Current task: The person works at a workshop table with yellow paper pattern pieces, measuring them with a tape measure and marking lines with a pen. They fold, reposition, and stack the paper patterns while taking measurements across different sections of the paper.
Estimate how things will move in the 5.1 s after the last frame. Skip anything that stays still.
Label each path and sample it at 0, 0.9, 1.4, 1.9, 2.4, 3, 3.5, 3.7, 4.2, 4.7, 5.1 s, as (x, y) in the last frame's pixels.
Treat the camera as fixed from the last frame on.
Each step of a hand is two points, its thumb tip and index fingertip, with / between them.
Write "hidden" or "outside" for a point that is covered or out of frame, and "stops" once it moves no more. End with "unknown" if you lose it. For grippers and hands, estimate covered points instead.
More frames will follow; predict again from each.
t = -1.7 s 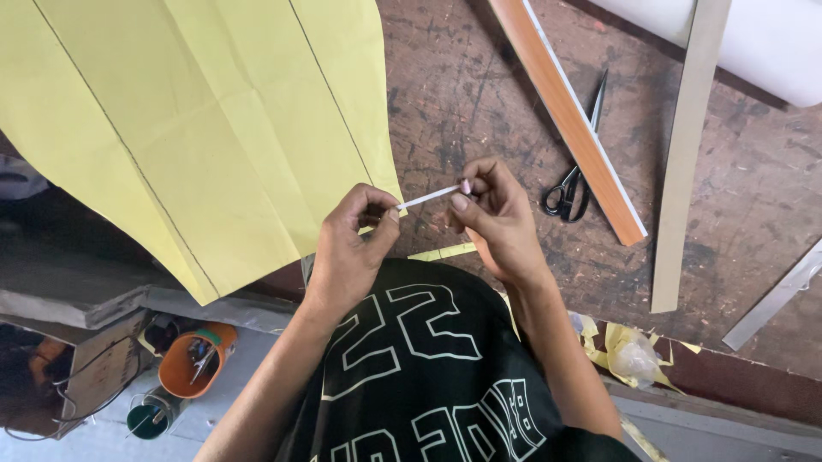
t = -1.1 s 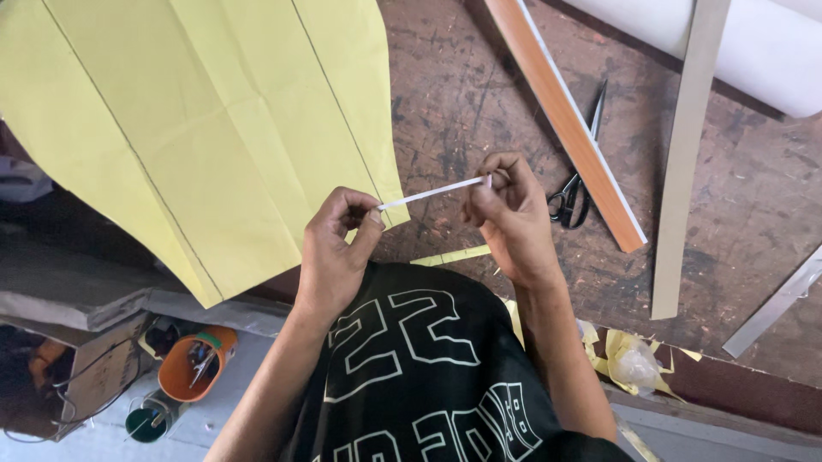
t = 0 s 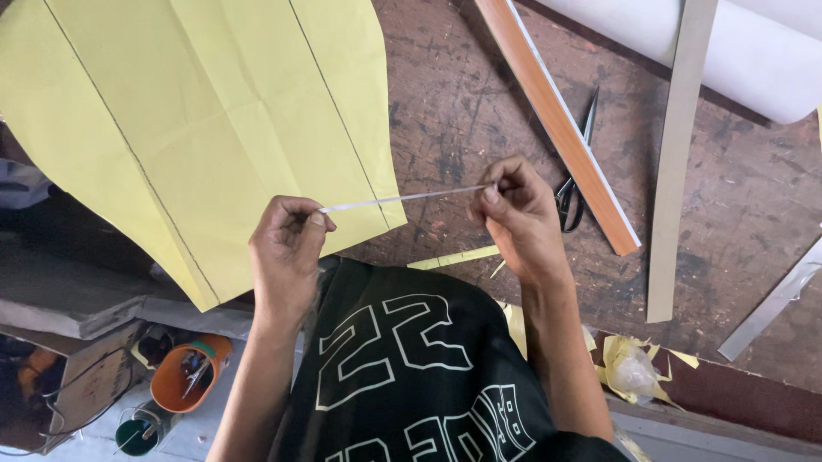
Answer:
thin white paper strip: (402, 198) (365, 201) (349, 201) (341, 198) (319, 198) hidden hidden hidden (374, 120) (374, 120) hidden
short marking pencil: (495, 187) (479, 188) (471, 182) (460, 181) (449, 175) (460, 179) (497, 212) (520, 254) hidden hidden hidden
yellow paper pattern with two straight lines: (205, 105) (205, 105) (205, 105) (205, 105) (205, 105) (205, 105) (205, 105) (205, 105) (205, 105) (257, 141) (231, 132)
left hand: (319, 216)/(318, 212) (256, 224)/(255, 218) (231, 230)/(230, 225) (217, 231)/(218, 227) (183, 237)/(182, 231) (285, 140)/(275, 123) unknown
right hand: (493, 185)/(489, 180) (490, 184)/(476, 182) (474, 184)/(467, 181) (470, 178)/(456, 178) (454, 184)/(446, 177) (451, 176)/(433, 173) (482, 221)/(473, 197) (506, 243)/(502, 223) (587, 244)/(577, 244) (542, 172)/(534, 157) (359, 80)/(398, 54)

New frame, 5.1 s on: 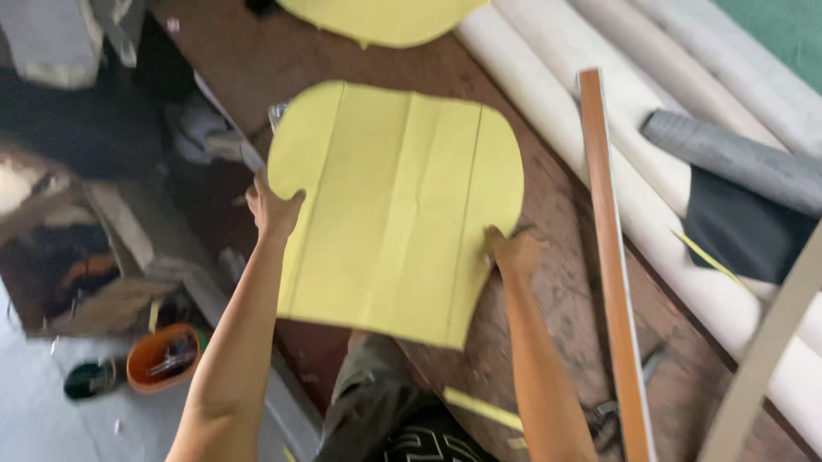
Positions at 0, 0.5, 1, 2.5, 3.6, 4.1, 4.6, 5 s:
short marking pencil: hidden hidden (481, 230) hidden (463, 235) (377, 110) hidden hidden
yellow paper pattern with two straight lines: (396, 212) (421, 194) (402, 182) (375, 157) (566, 229) (566, 251) stops
large rounded yellow pattern with one center line: (379, 15) (379, 15) (379, 15) (379, 15) outside outside outside outside
left hand: (309, 193)/(264, 164) (341, 135)/(344, 129) (310, 101)/(306, 90) (286, 115)/(281, 109) outside unknown
right hand: (489, 229)/(528, 230) (503, 232)/(529, 238) (478, 225)/(487, 230) (498, 200)/(506, 196) (456, 226)/(472, 222) (370, 100)/(382, 95) (366, 8)/(389, 28) (359, 10)/(363, 16)

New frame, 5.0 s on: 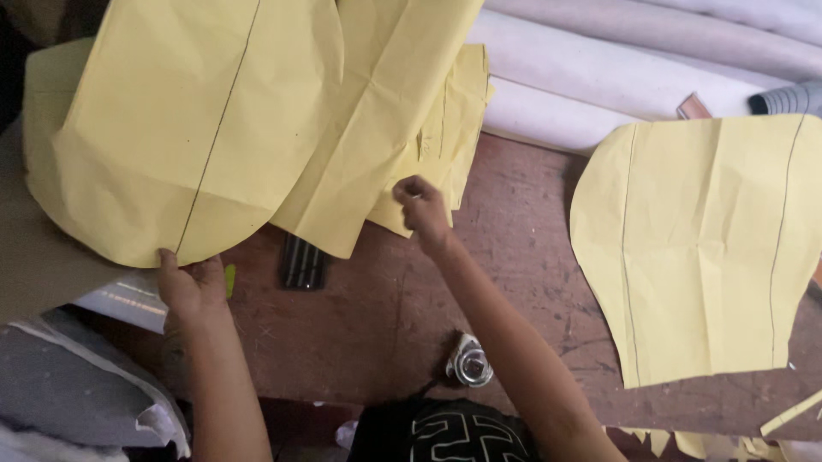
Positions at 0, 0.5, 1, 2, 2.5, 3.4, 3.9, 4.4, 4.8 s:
short marking pencil: hidden hidden hidden (455, 255) hidden hidden hidden hidden (631, 393)
large rounded yellow pattern with one center line: (205, 122) (584, 227) stops
yellow paper pattern with curved rib drawings: (372, 128) (387, 116) (301, 118) (365, 225) (573, 240) (588, 228) (619, 234) (623, 266) (623, 266)
bundle of folded yellow paper patterns: (443, 141) (439, 146) (429, 138) (501, 222) (514, 243) (539, 285) stops
chrome tape measure with yellow blade: (470, 363) (470, 363) (470, 363) (470, 363) (470, 363) (470, 363) (472, 364) (404, 393) (557, 410)
left hand: (146, 234)/(158, 209) (373, 201)/(377, 152) (231, 94)/(185, 12) (355, 256)/(325, 219) unknown
right hand: (392, 187)/(393, 186) (439, 193)/(445, 193) (447, 193)/(447, 184) (434, 256)/(429, 244) (687, 340)/(685, 335) (632, 324)/(638, 304) (617, 345)/(628, 311) (623, 364)/(638, 330) (621, 396)/(602, 373)

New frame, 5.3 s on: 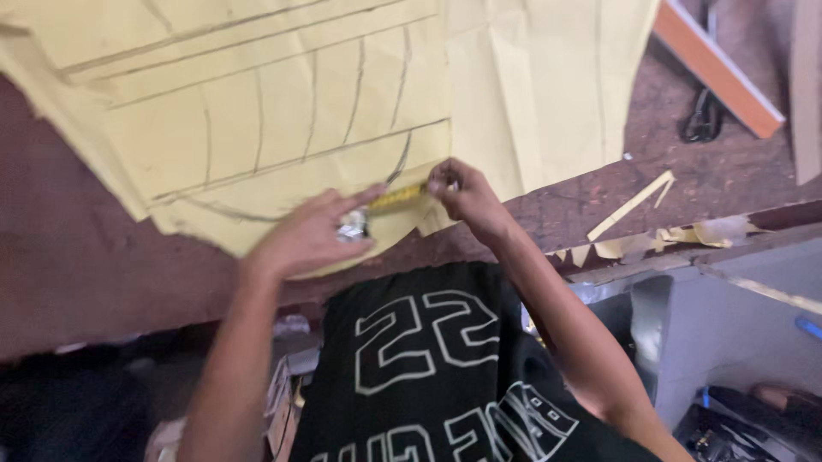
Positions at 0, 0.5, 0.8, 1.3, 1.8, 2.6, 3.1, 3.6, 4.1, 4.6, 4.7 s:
short marking pencil: (441, 179) (474, 130) (481, 134) (466, 157) (468, 158) (468, 159) (467, 159) (465, 158) (465, 157) (474, 156) (481, 159)
chrome tape measure with yellow blade: (351, 226) (318, 171) (322, 174) (327, 177) stops
left hand: (370, 249)/(383, 188) (325, 196)/(343, 144) stops
right hand: (428, 186)/(432, 183) (450, 112)/(452, 111) (465, 121)/(463, 122) (447, 149)/(457, 138) (449, 147)/(457, 138) (449, 147)/(458, 138) (449, 148)/(457, 138) (447, 148)/(456, 138) (447, 148)/(456, 137) (451, 151)/(460, 143) (457, 158)/(464, 148)

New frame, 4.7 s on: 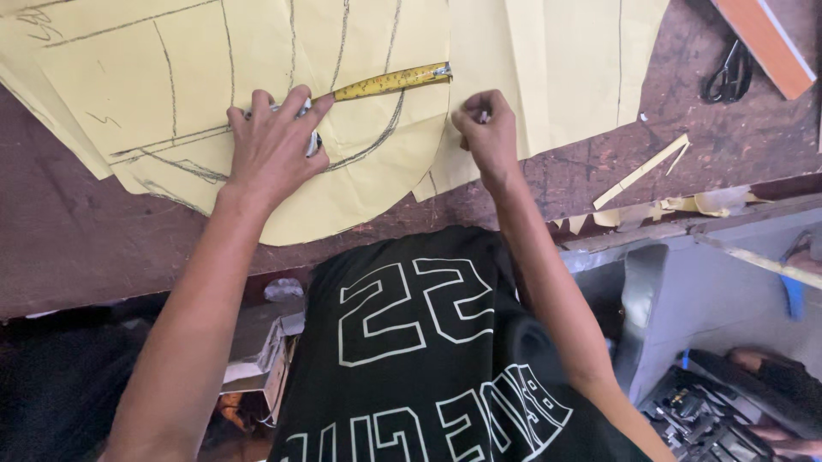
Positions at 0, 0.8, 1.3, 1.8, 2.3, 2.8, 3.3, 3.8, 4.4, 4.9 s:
short marking pencil: (483, 117) (426, 96) (412, 87) (410, 86) (485, 123) (512, 145) (503, 169) (480, 174) stops
chrome tape measure with yellow blade: (310, 141) (306, 133) (304, 125) (303, 125) (307, 144) (369, 208) (395, 211) (393, 217) stops
left hand: (317, 156)/(325, 101) (315, 154)/(326, 96) (309, 152)/(321, 93) (311, 152)/(324, 93) (318, 169)/(333, 110) (382, 230)/(400, 183) (401, 234)/(410, 185) stops
right hand: (457, 115)/(465, 104) (422, 103)/(423, 88) (412, 91)/(415, 81) (413, 91)/(412, 83) (485, 130)/(490, 116) (516, 156)/(512, 143) (505, 170)/(503, 161) (487, 176)/(485, 170) stops

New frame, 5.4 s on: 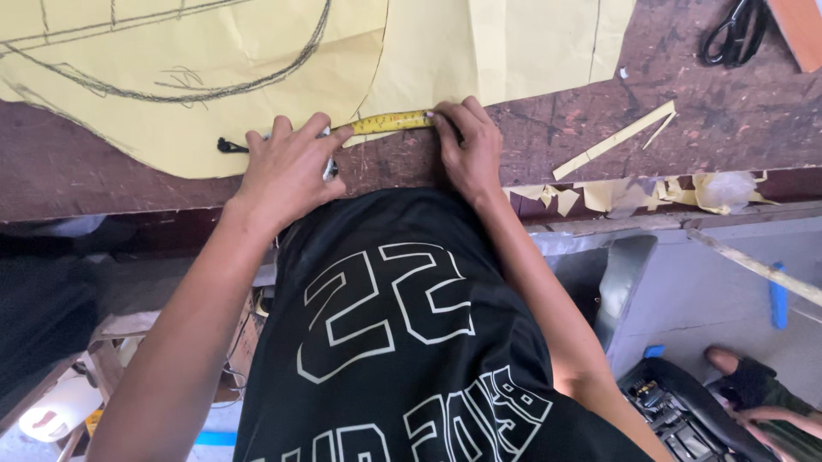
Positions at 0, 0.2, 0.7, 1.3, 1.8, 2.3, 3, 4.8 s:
short marking pencil: (430, 115) (428, 125) (490, 151) hidden hidden hidden hidden hidden
yellow paper pattern with two straight lines: (488, 38) (488, 38) (488, 38) (488, 38) (488, 38) (488, 38) (488, 38) outside
yellow paper pattern with curved rib drawings: (186, 38) (186, 38) (186, 38) outside outside outside outside hidden
chrome tape measure with yellow blade: (327, 164) (329, 167) (323, 174) (240, 215) (160, 215) (140, 180) (167, 198) (329, 186)
left hand: (337, 187)/(346, 133) (336, 188)/(344, 133) (334, 203)/(352, 147) (262, 212)/(183, 161) (182, 211)/(101, 177) (161, 187)/(126, 137) (182, 191)/(164, 155) (354, 203)/(335, 104)
right hand: (439, 119)/(439, 113) (435, 123)/(435, 117) (507, 132)/(502, 138) outside outside unknown

